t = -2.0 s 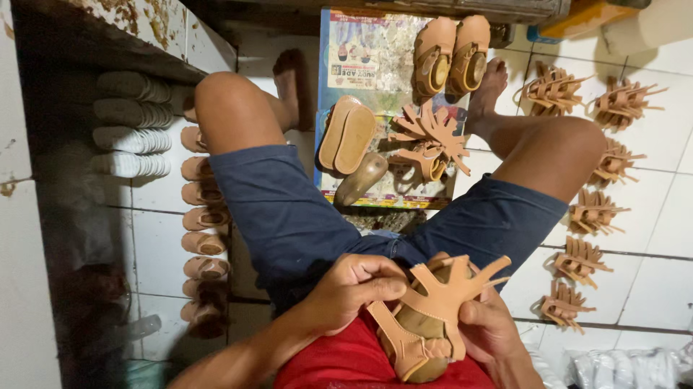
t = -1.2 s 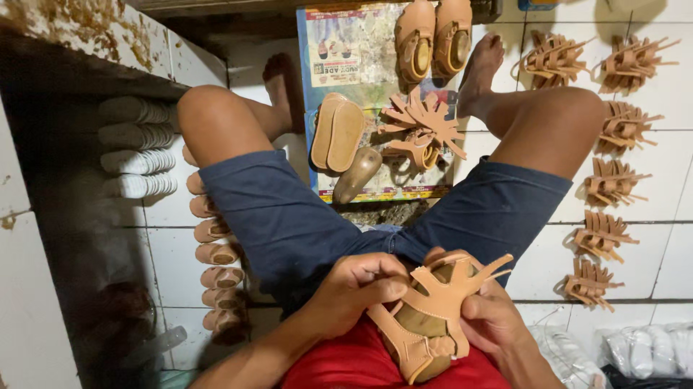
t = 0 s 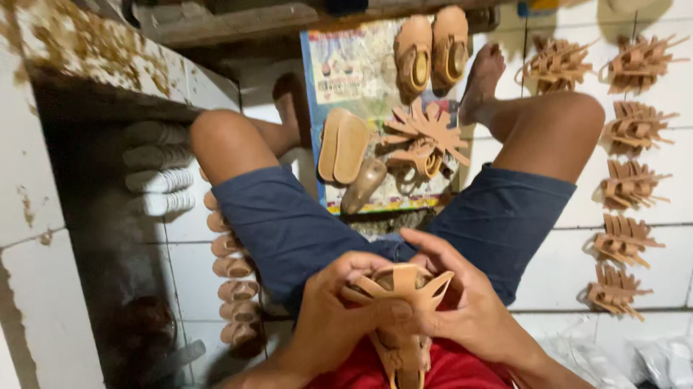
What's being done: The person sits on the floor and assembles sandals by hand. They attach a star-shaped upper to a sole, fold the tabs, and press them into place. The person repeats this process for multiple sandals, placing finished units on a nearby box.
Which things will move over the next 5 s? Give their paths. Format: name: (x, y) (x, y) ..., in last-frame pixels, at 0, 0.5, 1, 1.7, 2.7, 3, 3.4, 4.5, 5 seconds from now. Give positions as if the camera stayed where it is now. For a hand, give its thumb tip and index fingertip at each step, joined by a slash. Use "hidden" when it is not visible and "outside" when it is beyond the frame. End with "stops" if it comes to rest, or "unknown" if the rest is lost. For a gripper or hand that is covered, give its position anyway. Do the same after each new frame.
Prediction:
tan strapped sandal on a last: (402, 322) (403, 327) (409, 329) (405, 325) (415, 347) (411, 337) (409, 332) (407, 337) (405, 365)
left hand: (403, 306)/(391, 272) (407, 318)/(396, 284) (411, 333)/(391, 272) (407, 336)/(397, 296) (409, 374)/(407, 330) (405, 360)/(388, 298) (412, 352)/(400, 304) (403, 366)/(393, 314) (388, 384)/(393, 340)
right hand: (411, 316)/(404, 237) (421, 269)/(429, 263) (416, 270)/(423, 280) (430, 300)/(418, 277) (432, 332)/(444, 325) (418, 300)/(433, 303) (418, 287)/(428, 291) (438, 308)/(420, 304) (439, 368)/(421, 341)

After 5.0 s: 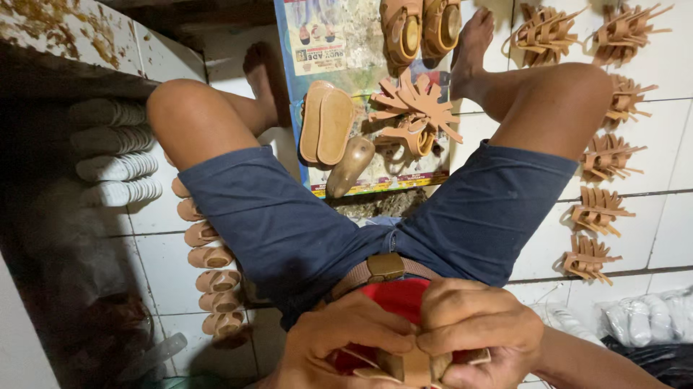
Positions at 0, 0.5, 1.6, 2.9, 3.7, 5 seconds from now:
tan strapped sandal on a last: (415, 367) (409, 330) (387, 333) (421, 346) (431, 337) (430, 335)
left hand: (396, 388)/(399, 341) (406, 350)/(394, 303) (371, 336)/(369, 287) (414, 376)/(422, 311) (415, 295)/(420, 293) (416, 295)/(440, 244)
right hand: (452, 369)/(430, 340) (442, 322)/(417, 300) (405, 286)/(374, 249) (452, 323)/(369, 249) (475, 326)/(455, 274) (451, 345)/(473, 215)

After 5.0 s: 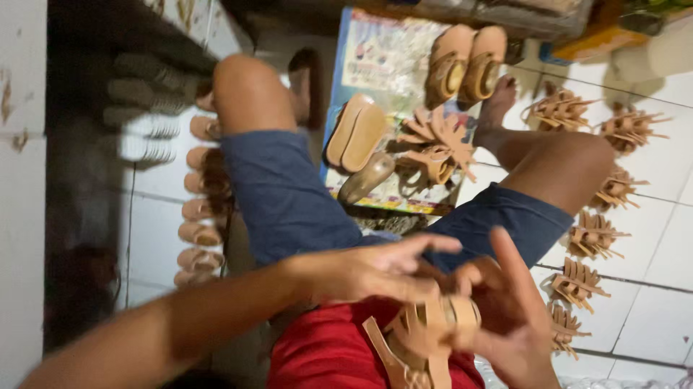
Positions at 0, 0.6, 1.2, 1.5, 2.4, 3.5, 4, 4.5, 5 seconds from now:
tan strapped sandal on a last: (424, 337) (414, 181) (412, 192) (408, 189) (397, 137) (329, 153) (343, 174) (350, 191) (378, 178)
left hand: (420, 297)/(447, 260) (395, 176)/(408, 159) (397, 196)/(394, 161) (388, 189)/(391, 158) (367, 158)/(362, 144) (327, 158)/(319, 148) (331, 199)/(321, 171) (330, 212)/(311, 202) (331, 206)/(316, 197)
right hand: (445, 348)/(489, 235) (423, 243)/(469, 189) (423, 245)/(464, 207) (418, 238)/(456, 198) (424, 180)/(438, 165) (329, 145)/(341, 136) (332, 197)/(346, 128) (338, 179)/(336, 163) (430, 190)/(377, 137)

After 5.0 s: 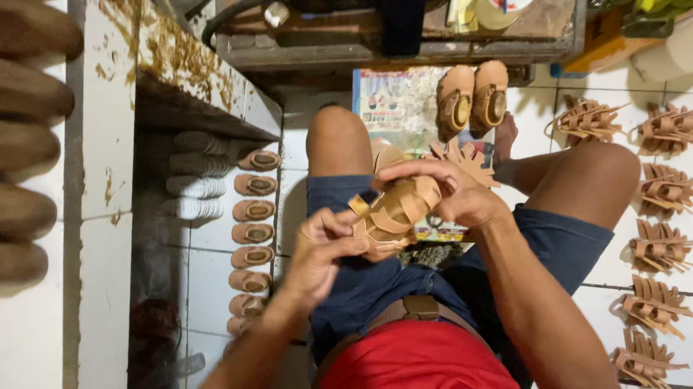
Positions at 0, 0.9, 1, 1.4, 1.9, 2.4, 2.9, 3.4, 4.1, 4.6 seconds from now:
tan strapped sandal on a last: (395, 214) (406, 196) (403, 202) (406, 208) (368, 197) (366, 204) (367, 207) (370, 171) (365, 168) (354, 171)
left hand: (358, 243)/(344, 236) (371, 221)/(423, 219) (371, 223)/(418, 222) (374, 220)/(408, 220) (357, 224)/(339, 218) (351, 223)/(335, 218) (353, 227)/(333, 225) (369, 212)/(326, 195) (351, 195)/(344, 147) (330, 163)/(338, 151)
right hand: (438, 220)/(388, 179) (392, 160)/(396, 166) (394, 164)/(402, 166) (399, 183)/(414, 169) (376, 205)/(367, 167) (360, 197)/(354, 182) (365, 193)/(357, 171) (414, 164)/(424, 121) (382, 192)/(387, 143) (379, 156)/(366, 117)

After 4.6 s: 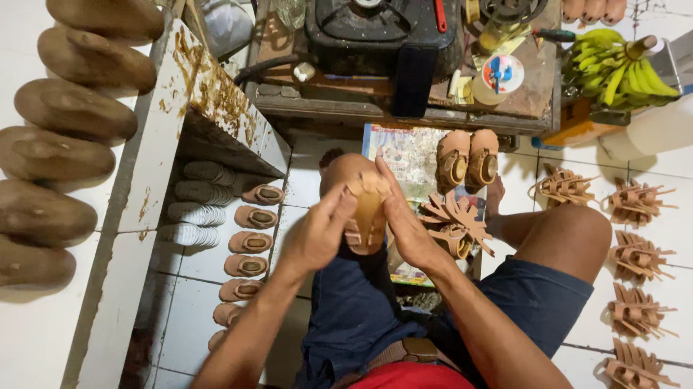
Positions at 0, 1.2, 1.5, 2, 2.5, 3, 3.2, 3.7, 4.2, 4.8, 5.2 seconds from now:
tan strapped sandal on a last: (366, 211) (375, 222) (400, 234) (423, 150) stops
tan oval insole: hidden hidden hidden (393, 204) (375, 189) (356, 220) (389, 219) (432, 229) (439, 232) hidden hidden
wooden shoe last: (399, 248) (399, 248) (399, 248) (399, 248) (405, 244) (403, 254) (413, 231) (450, 240) (455, 242) (449, 277) (447, 271)
star-shaped tan sandal upper: (458, 221) (458, 221) (458, 221) (458, 221) (458, 221) (458, 221) (458, 221) (458, 221) (458, 221) (459, 214) (652, 196)
left hand: (348, 201)/(353, 191) (352, 196)/(375, 189) (387, 188)/(407, 181) (399, 214)/(381, 182) (382, 192)/(382, 181) (349, 221)/(344, 203) (396, 249)/(391, 221) (481, 297)/(440, 195) (483, 295)/(443, 199) (446, 316)/(457, 252) (446, 299)/(474, 248)
right hand: (394, 199)/(383, 164) (409, 225)/(387, 202) (430, 241)/(411, 211) (403, 145)/(435, 124) (377, 243)/(391, 225) (407, 263)/(411, 238) (425, 262)/(434, 239) (450, 281)/(484, 251) (456, 276)/(488, 252) (471, 231)/(474, 224) (663, 203)/(653, 213)

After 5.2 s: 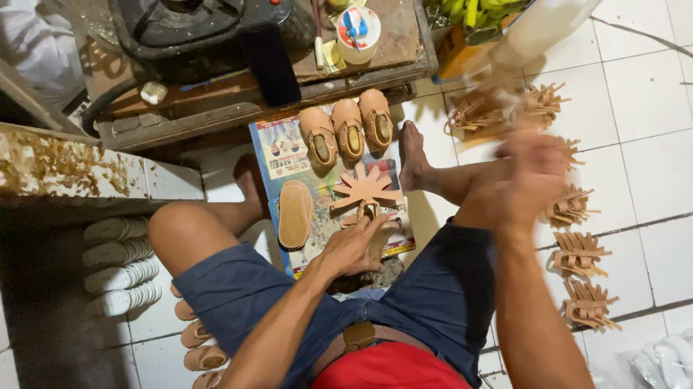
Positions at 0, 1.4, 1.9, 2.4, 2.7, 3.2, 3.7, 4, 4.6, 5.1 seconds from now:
wooden shoe last: (374, 246) (306, 202) (323, 227) (337, 226) (343, 234) (359, 284) (368, 367) (369, 377) (366, 352) (365, 343)
star-shaped tan sandal upper: (518, 113) (446, 200) (335, 213) (332, 207) (339, 204) (359, 242) (369, 335) (374, 351) (363, 311) (361, 301)
left hand: (381, 274)/(391, 215) (313, 217)/(282, 177) (338, 235)/(308, 197) (333, 246)/(343, 222) (357, 249)/(358, 219) (373, 304)/(378, 257) outside/(376, 348) outside/(375, 344) outside/(372, 317) (376, 365)/(373, 288)
right hand: (518, 124)/(515, 134) (437, 212)/(450, 196) (369, 260)/(371, 256) (351, 256)/(366, 255) (341, 268)/(358, 259) (374, 252)/(374, 249) (385, 351)/(385, 337) (391, 374)/(390, 362) (375, 330)/(379, 317) (384, 350)/(368, 329)

